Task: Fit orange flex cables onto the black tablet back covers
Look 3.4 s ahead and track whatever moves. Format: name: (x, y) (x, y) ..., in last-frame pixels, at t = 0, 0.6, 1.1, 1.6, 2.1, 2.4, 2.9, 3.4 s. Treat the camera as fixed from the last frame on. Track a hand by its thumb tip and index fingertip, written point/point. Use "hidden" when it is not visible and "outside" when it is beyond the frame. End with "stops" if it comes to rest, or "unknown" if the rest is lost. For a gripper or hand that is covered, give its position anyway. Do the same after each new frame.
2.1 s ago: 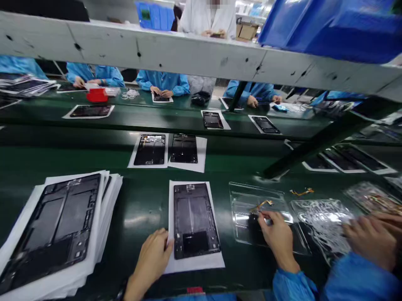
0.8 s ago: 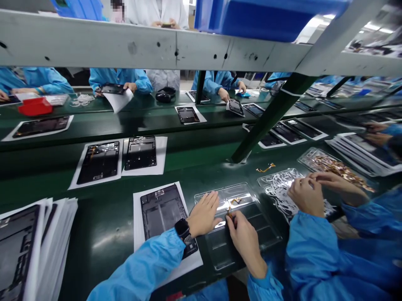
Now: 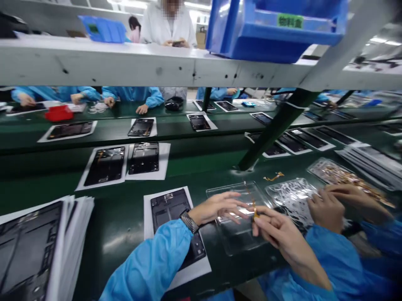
black tablet back cover on white sheet: (175, 222) (175, 222) (175, 222) (175, 222) (175, 222) (175, 222) (175, 222) (167, 239)
orange flex cable: (254, 211) (226, 200) (230, 208) (226, 200) (185, 203) (174, 206) (166, 214) (164, 217)
left hand: (239, 206)/(245, 196) (231, 204)/(230, 202) (234, 209)/(235, 210) (226, 201)/(225, 205) (183, 193)/(186, 191) (171, 198)/(174, 194) (152, 202)/(156, 200) (151, 231)/(140, 207)
right hand: (255, 218)/(247, 211) (238, 217)/(239, 210) (235, 208)/(231, 206) (275, 202)/(270, 205) (197, 221)/(189, 215) (181, 218)/(173, 216) (176, 216)/(179, 214) (162, 216)/(164, 213)

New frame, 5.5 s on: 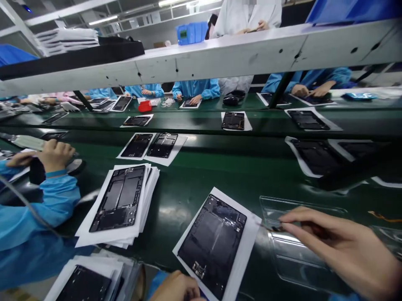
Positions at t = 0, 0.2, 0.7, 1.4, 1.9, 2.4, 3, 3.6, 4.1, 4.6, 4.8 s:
black tablet back cover on white sheet: (212, 244) (212, 243) (221, 229) stops
orange flex cable: hidden (249, 269) (249, 268) (202, 202) (203, 205) (203, 204) (204, 204) (204, 204) (203, 202) (202, 205) (201, 205)
left hand: (200, 289)/(193, 300) (195, 213)/(197, 210) (209, 189)/(208, 189) (199, 213)/(200, 217) (202, 215)/(206, 213) (201, 219)/(206, 216) (203, 221)/(208, 219) (203, 222)/(208, 219) (202, 227)/(207, 221) (196, 227)/(200, 213) (197, 228)/(199, 211)

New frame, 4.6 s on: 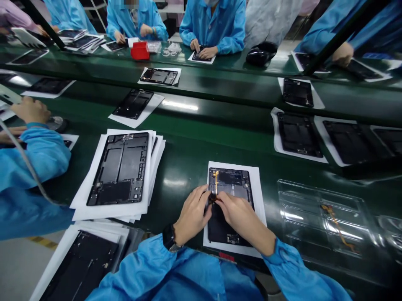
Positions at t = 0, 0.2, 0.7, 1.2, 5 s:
black tablet back cover on white sheet: (121, 167) (121, 167) (121, 167) (121, 167) (296, 259)
left hand: (209, 206)/(214, 192) (210, 207)/(213, 191) (213, 222)/(213, 192) (214, 225)/(213, 193) (313, 221)/(310, 213)

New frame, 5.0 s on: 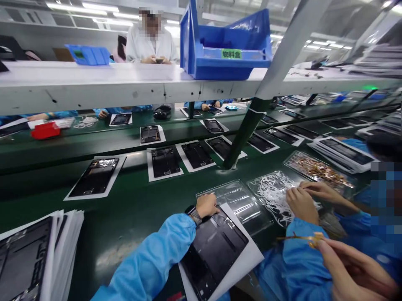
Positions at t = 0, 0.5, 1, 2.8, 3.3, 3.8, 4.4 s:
black tablet back cover on white sheet: (212, 251) (181, 239) (159, 251) (176, 264) (177, 260) (168, 239) (162, 239)
orange flex cable: hidden hidden (176, 250) hidden hidden (191, 254) (139, 232)
left hand: (220, 212)/(217, 207) (171, 204)/(162, 210) (137, 222)/(141, 223) (150, 247)/(151, 244) (173, 215)/(173, 217) (154, 202)/(155, 202) (139, 248)/(144, 242)

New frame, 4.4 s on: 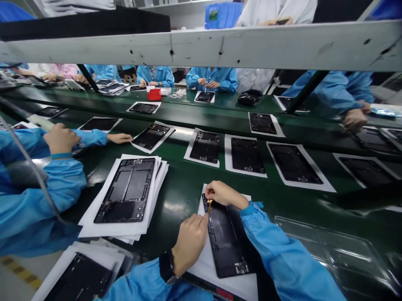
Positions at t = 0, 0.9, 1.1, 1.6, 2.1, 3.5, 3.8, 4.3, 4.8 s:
left hand: (205, 223)/(209, 219) (215, 222)/(219, 218) (213, 222)/(218, 218) (215, 226)/(218, 223) (214, 227)/(218, 223) (208, 245)/(217, 234) (209, 254)/(216, 241) stops
right hand: (210, 197)/(209, 201) (207, 200)/(209, 192) (208, 198)/(209, 189) (209, 198)/(211, 189) (209, 198)/(211, 189) (221, 228)/(218, 230) (217, 230)/(214, 232) (217, 230)/(213, 231) (221, 229)/(217, 232)

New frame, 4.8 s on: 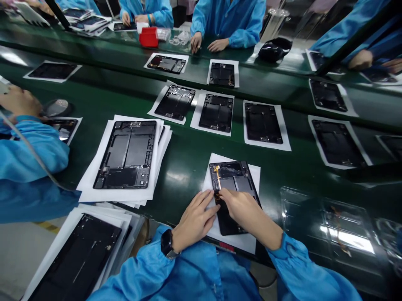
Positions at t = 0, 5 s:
black tablet back cover on white sheet: (128, 154) (205, 96)
left hand: (214, 217)/(221, 207) (223, 77)/(218, 80)

